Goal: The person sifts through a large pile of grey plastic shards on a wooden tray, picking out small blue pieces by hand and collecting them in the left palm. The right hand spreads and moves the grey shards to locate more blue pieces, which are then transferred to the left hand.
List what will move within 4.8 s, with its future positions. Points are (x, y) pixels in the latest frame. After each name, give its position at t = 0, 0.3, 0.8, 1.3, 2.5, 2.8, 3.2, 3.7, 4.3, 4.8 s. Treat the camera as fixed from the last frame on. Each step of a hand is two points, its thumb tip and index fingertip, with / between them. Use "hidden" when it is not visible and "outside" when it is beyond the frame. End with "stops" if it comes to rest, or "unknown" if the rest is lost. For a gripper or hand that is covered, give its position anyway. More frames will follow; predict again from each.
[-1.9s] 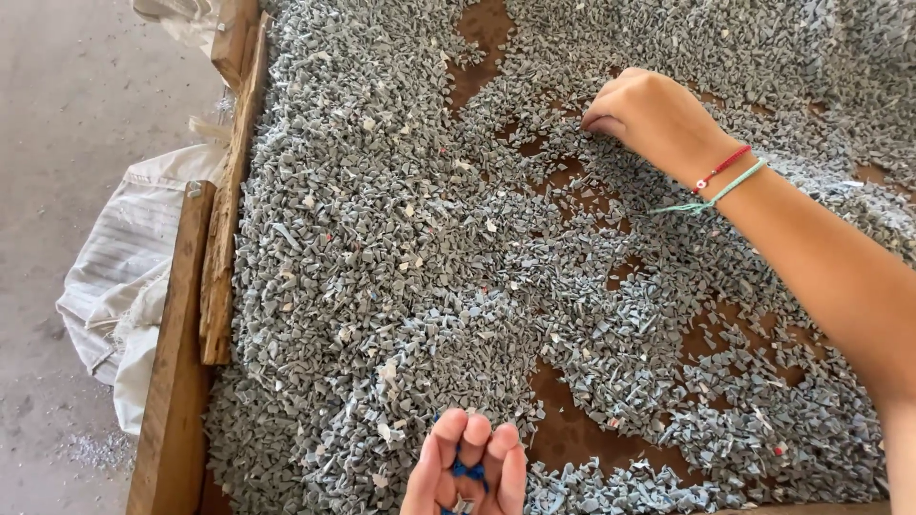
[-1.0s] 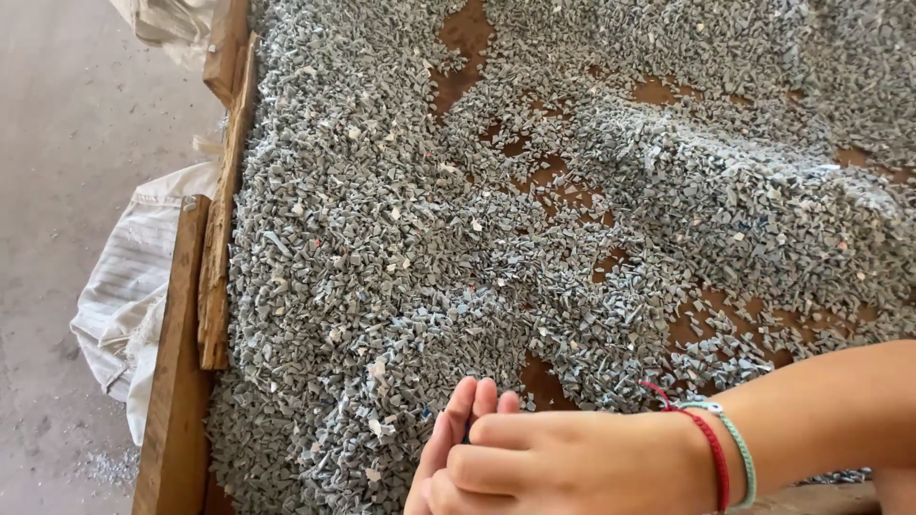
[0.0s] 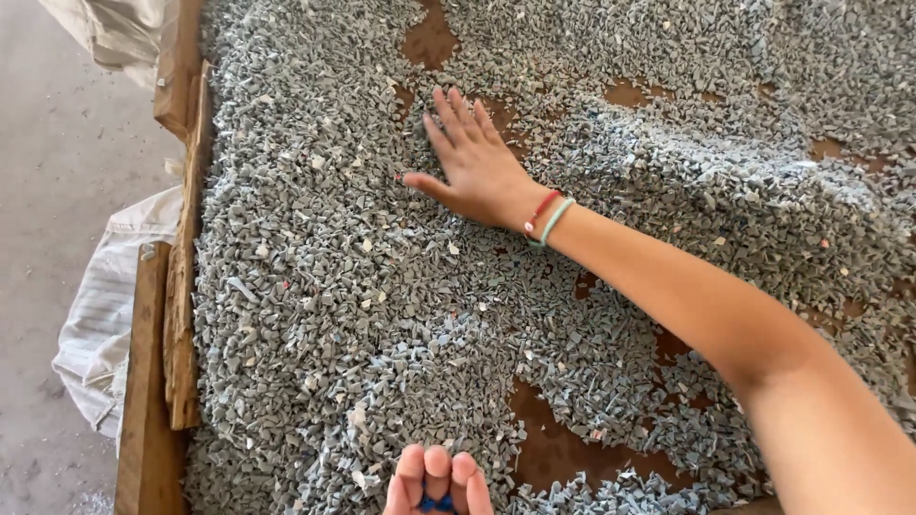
bunch of small blue plastic pieces: (437, 502) (445, 506) (448, 507) (452, 496) outside outside (423, 506) hidden hidden hidden
pile of grey plastic shards: (494, 257) (486, 259) (486, 259) (486, 259) (486, 259) (486, 259) (475, 261) (479, 260) (482, 265) (484, 267)
left hand: (393, 490)/(418, 452) (400, 491)/(428, 458) (409, 488)/(436, 462) (409, 473)/(442, 445) unknown
right hand: (404, 182)/(427, 114) (496, 124)/(491, 107) (540, 100)/(532, 101) (520, 143)/(534, 151) unknown

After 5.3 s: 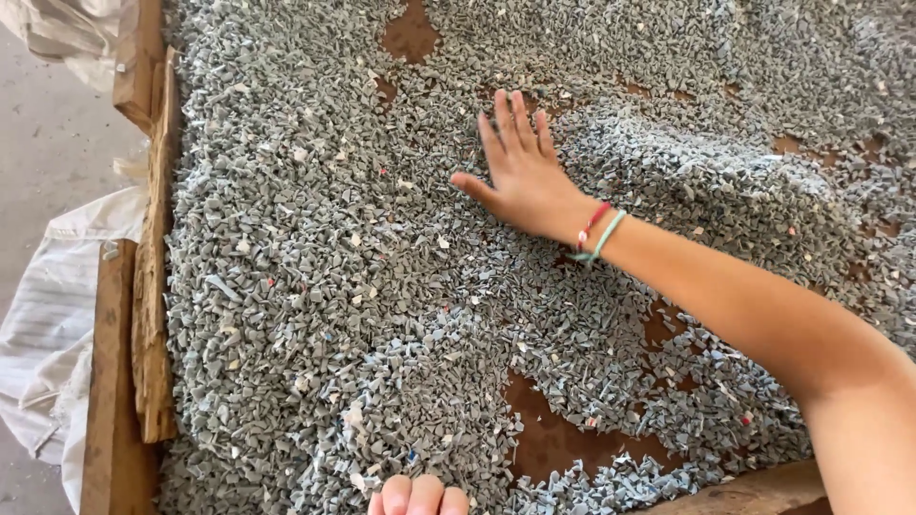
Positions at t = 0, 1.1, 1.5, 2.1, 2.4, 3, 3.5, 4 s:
right hand: (450, 183)/(485, 109) (543, 82)/(536, 85) (540, 94)/(535, 97) (539, 83)/(535, 86) (554, 85)/(545, 86) (544, 93)/(540, 96) (541, 89)/(539, 87) (534, 99)/(531, 102)

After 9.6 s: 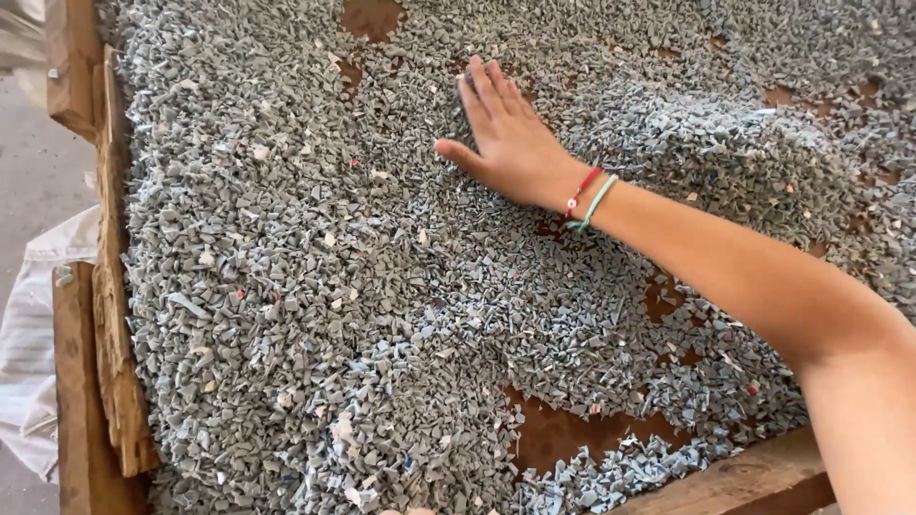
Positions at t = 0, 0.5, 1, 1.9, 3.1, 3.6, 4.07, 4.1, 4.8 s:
bunch of small blue plastic pieces: hidden hidden hidden (620, 448) (646, 439) (669, 431) (717, 419) (721, 418) (771, 401)
pile of grey plastic shards: (472, 250) (468, 248) (487, 252) (547, 235) (518, 261) stops
small blue plastic shard: (713, 177) (713, 177) (713, 177) (713, 177) (713, 177) (768, 227) (824, 262) (825, 261) (895, 410)
right hand: (436, 149)/(464, 77) (461, 323)/(439, 216) (697, 471)/(634, 437) (737, 324)/(699, 222) (734, 233)/(729, 216) (755, 226)/(761, 221) (803, 260)/(814, 254) (804, 265)/(810, 256) (885, 402)/(845, 399)

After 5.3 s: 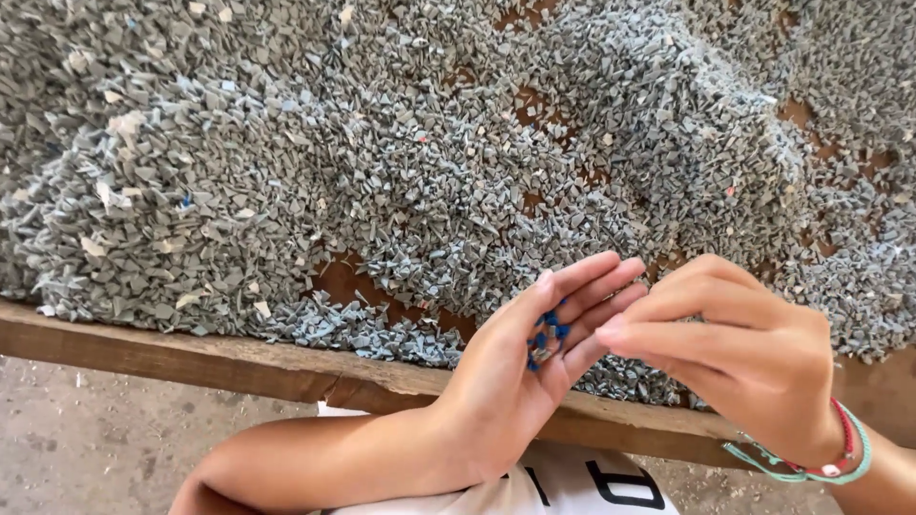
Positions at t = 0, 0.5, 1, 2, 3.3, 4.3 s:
bunch of small blue plastic pieces: (547, 338) (549, 340) (548, 337) (554, 341) (380, 282) (378, 276)
left hand: (553, 275)/(616, 262) (561, 278)/(625, 266) (556, 276)/(617, 264) (565, 279)/(626, 262) (361, 217)/(433, 188) (354, 218)/(423, 187)
right hand: (635, 352)/(612, 340) (591, 350)/(596, 346) (669, 262)/(667, 249) (588, 353)/(587, 331) (615, 162)/(647, 159) (613, 153)/(633, 144)

